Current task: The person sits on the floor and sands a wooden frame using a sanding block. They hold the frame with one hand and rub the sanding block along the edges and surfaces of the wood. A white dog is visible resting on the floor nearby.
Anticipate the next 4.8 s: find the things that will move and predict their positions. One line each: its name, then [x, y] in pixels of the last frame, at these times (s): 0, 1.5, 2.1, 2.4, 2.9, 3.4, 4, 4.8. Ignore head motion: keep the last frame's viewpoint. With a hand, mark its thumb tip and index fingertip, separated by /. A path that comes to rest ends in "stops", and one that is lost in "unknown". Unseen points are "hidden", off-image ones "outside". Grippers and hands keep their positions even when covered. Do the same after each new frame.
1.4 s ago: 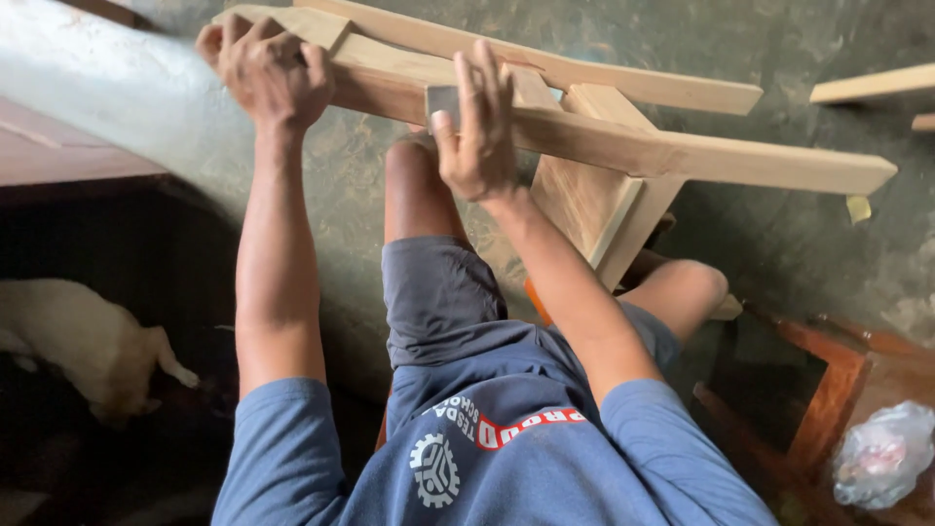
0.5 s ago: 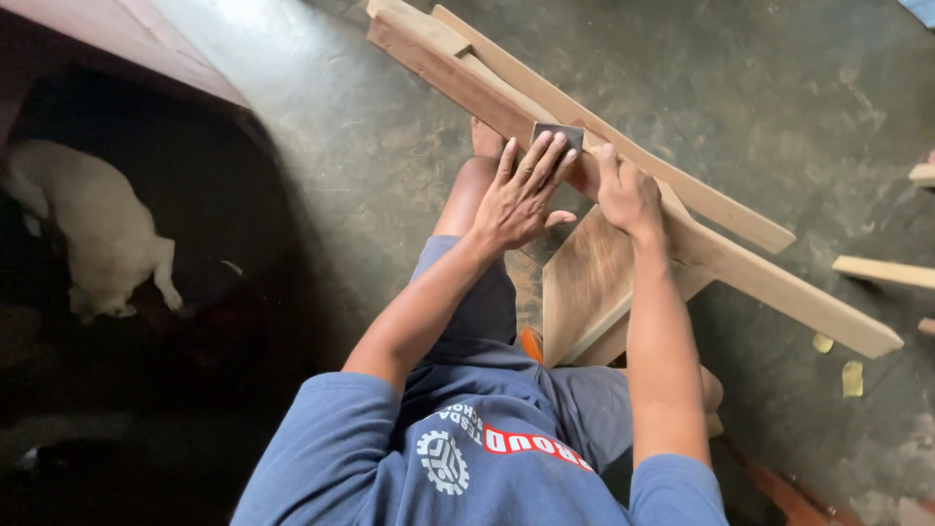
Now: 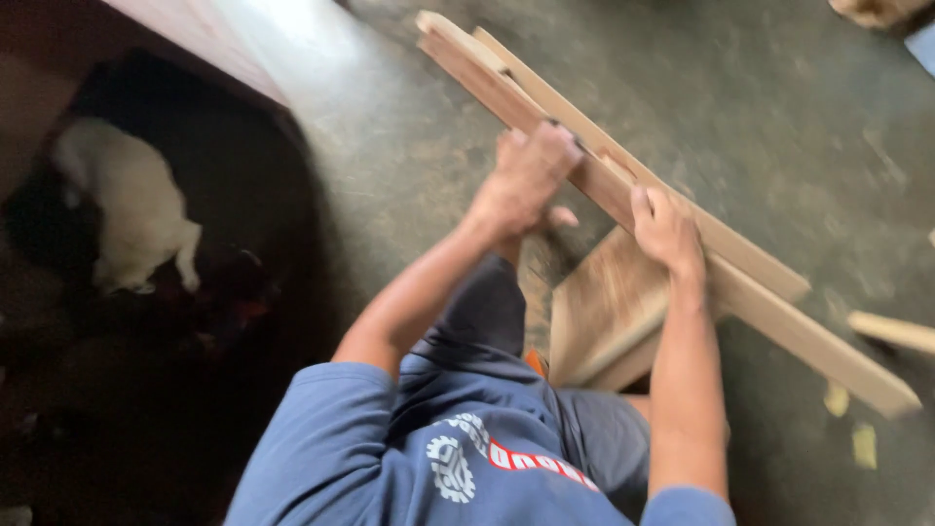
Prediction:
unfinished wooden chair frame: [654, 224] [637, 221] [635, 229] [635, 231] [641, 232] stops
dark gray sanding block: [561, 142] [496, 98] [501, 115] [474, 80] [433, 35] [538, 137] [587, 186] [600, 189]
left hand: [579, 210]/[573, 138] [521, 168]/[505, 101] [537, 185]/[511, 111] [527, 153]/[486, 76] [494, 107]/[448, 42] [541, 201]/[545, 139] [579, 262]/[589, 190] [573, 250]/[602, 190]
right hand: [639, 192]/[642, 201] [618, 209]/[638, 204] [596, 243]/[635, 201] [599, 243]/[637, 204] [606, 242]/[640, 205] [609, 244]/[641, 205] [614, 248]/[642, 205] [617, 248]/[643, 206]

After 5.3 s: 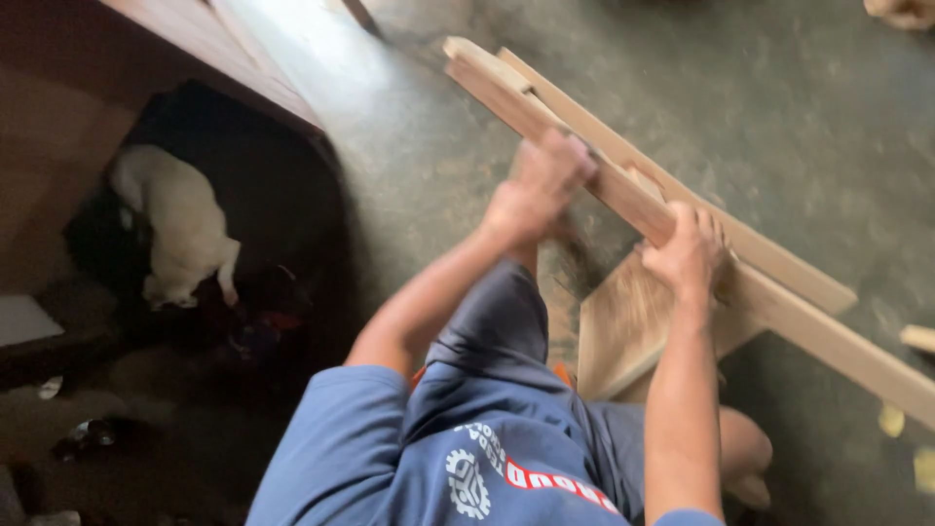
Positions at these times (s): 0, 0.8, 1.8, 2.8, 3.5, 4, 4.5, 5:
dark gray sanding block: [577, 155] [627, 198] [623, 214] [486, 66] [574, 150] [621, 199] [468, 66] [528, 129]
left hand: [574, 230]/[589, 160] [592, 247]/[641, 207] [598, 258]/[631, 216] [510, 149]/[498, 74] [568, 180]/[566, 145] [587, 226]/[618, 195] [488, 135]/[479, 69] [517, 172]/[535, 127]

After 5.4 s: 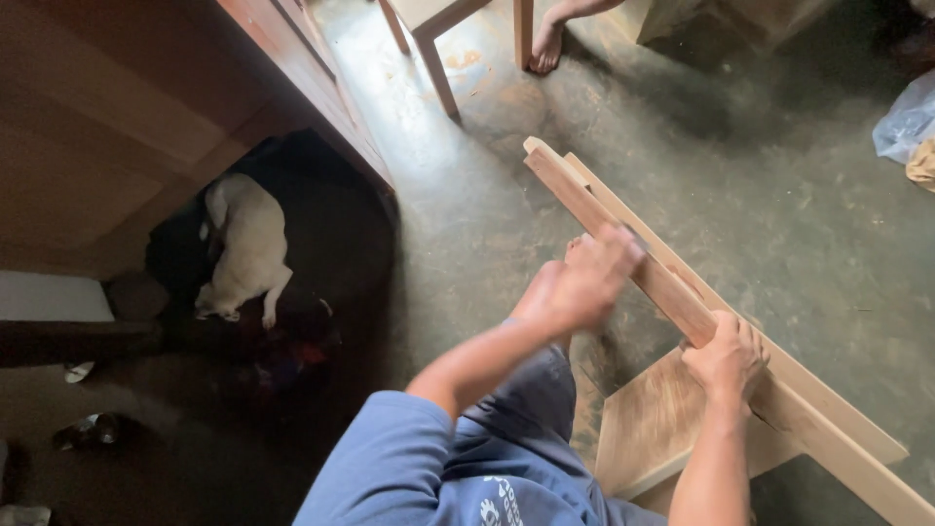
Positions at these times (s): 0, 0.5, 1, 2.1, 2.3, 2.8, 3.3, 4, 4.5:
dark gray sanding block: [627, 244] [543, 175] [665, 287] [537, 153] [647, 271] [547, 167] [561, 183] [617, 234] [701, 323]
left hand: [613, 289]/[636, 250] [546, 233]/[556, 179] [631, 314]/[668, 288] [547, 220]/[550, 161] [618, 318]/[656, 270] [556, 232]/[560, 173] [556, 227]/[568, 185] [597, 263]/[626, 234] [665, 341]/[704, 319]
right hand: [686, 346]/[712, 322] [686, 344]/[713, 324] [682, 350]/[714, 321] [692, 351]/[714, 321] [686, 346]/[716, 320] [691, 350]/[714, 321] [684, 365]/[719, 322] [724, 381]/[740, 343] [727, 380]/[745, 346]

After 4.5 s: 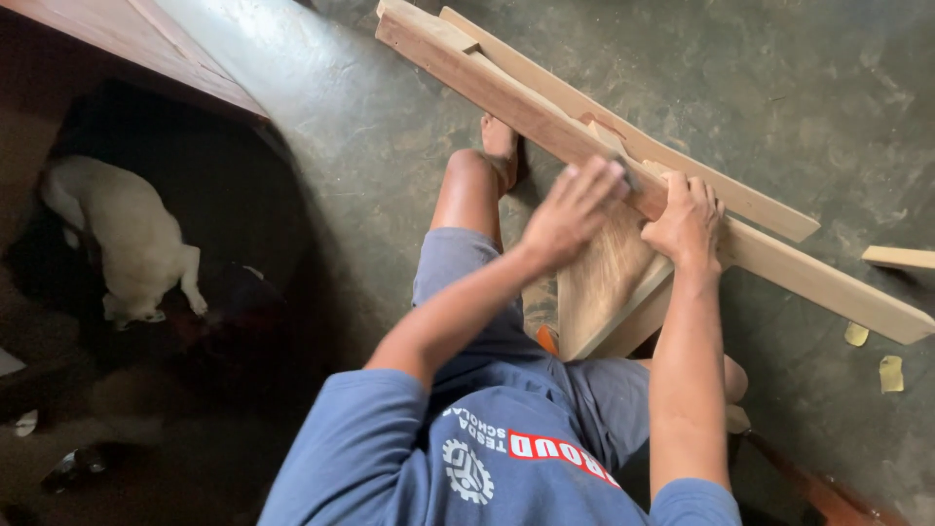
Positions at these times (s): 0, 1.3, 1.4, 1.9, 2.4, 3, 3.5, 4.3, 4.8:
dark gray sanding block: [617, 175] [392, 29] [394, 29] [539, 106] [446, 48] [412, 34] [615, 167] [587, 138] [511, 93]
left hand: [586, 205]/[618, 170] [429, 107]/[406, 22] [446, 117]/[418, 28] [537, 141]/[554, 102] [467, 70]/[473, 38] [412, 61]/[441, 25] [607, 187]/[628, 164] [558, 160]/[595, 132] [510, 135]/[528, 84]

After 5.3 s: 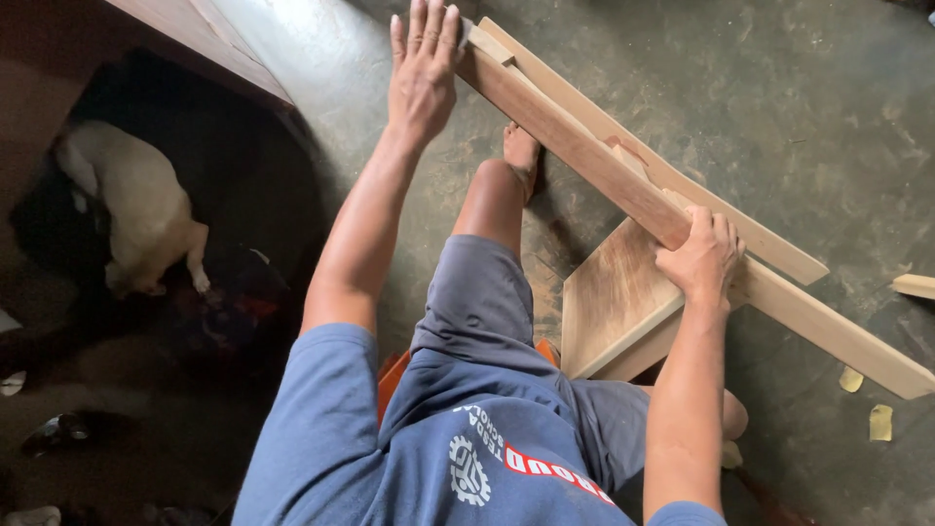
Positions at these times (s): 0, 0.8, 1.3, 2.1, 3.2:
unfinished wooden chair frame: [662, 221] [658, 218] [659, 219] [667, 223] [681, 234]
dark gray sanding block: [447, 32] [434, 23] [586, 133] [558, 128] [538, 98]
left hand: [462, 59]/[461, 15] [446, 40]/[438, 1] [562, 152]/[595, 127] [560, 138]/[574, 123] [513, 147]/[556, 101]

